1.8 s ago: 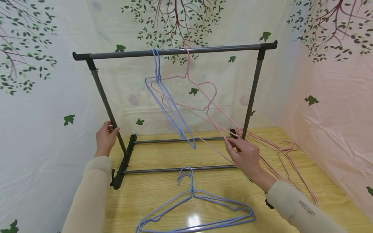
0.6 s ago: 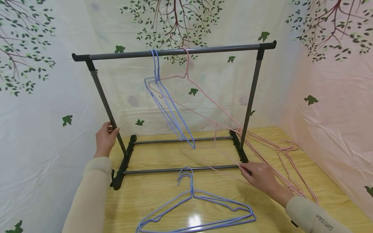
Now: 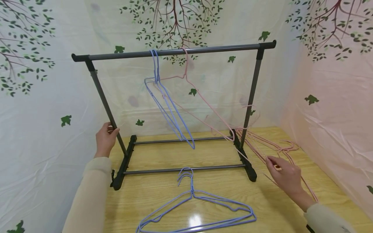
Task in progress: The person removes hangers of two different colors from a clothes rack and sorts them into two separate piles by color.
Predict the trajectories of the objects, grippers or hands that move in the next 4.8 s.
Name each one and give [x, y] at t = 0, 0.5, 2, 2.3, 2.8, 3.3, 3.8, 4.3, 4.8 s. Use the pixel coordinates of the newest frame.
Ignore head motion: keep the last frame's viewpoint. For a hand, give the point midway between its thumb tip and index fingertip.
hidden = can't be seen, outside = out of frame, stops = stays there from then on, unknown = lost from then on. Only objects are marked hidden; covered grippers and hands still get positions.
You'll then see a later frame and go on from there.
pink wire hanger: [239, 139] [278, 129] [277, 161] [274, 161] [274, 161] hidden hidden hidden hidden
pink wire hanger: [191, 100] [191, 100] [191, 100] [191, 100] [191, 100] [191, 100] [191, 100] [192, 97] [207, 96]
right hand: [268, 159] [299, 153] [292, 164] [294, 158] [275, 132] [219, 106] [203, 108] [209, 105] [232, 116]

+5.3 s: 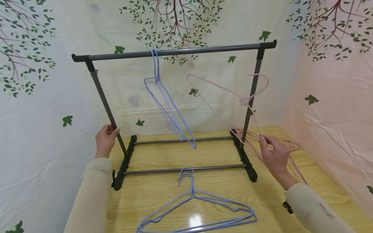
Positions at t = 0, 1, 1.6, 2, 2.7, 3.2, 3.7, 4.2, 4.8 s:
pink wire hanger: [236, 115] [308, 123] [301, 132] [282, 151] [279, 163] stops
right hand: [263, 136] [327, 148] [323, 154] [300, 159] [301, 161] [283, 142] [220, 115] [178, 109] [182, 108]

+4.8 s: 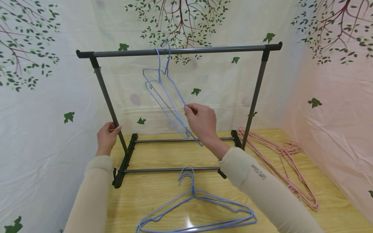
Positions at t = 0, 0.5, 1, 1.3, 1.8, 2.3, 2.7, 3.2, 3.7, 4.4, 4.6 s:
blue wire hanger: [171, 99] [183, 95] [205, 110] [213, 129] [218, 158] [201, 184] [194, 194] [191, 200] [188, 206] [186, 213] [189, 215]
right hand: [185, 107] [200, 110] [230, 130] [242, 148] [248, 169] [237, 187] [229, 190] [223, 193] [223, 197] [223, 201] [221, 202]

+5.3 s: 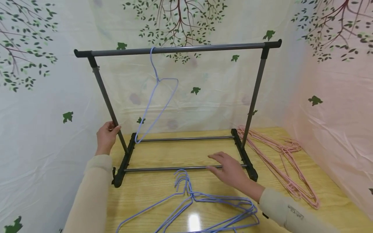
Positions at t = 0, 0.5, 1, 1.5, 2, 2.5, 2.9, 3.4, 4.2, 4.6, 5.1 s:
blue wire hanger: [157, 102] [157, 102] [157, 102] [157, 102] [157, 102] [157, 102] [157, 102] [157, 102] [157, 102] [159, 97] [169, 87]
right hand: [207, 162] [171, 112] [155, 100] [164, 98] [218, 85] [261, 80] [258, 84] [237, 80] [145, 95] [155, 101] [184, 89]

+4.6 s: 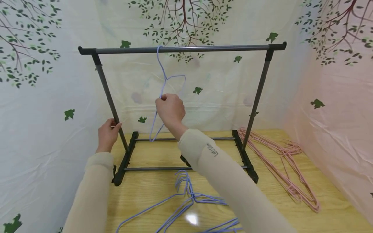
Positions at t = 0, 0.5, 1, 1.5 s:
blue wire hanger: [168, 98] [177, 88] [195, 130] [201, 179]
right hand: [159, 100] [188, 89] [214, 125] [223, 169]

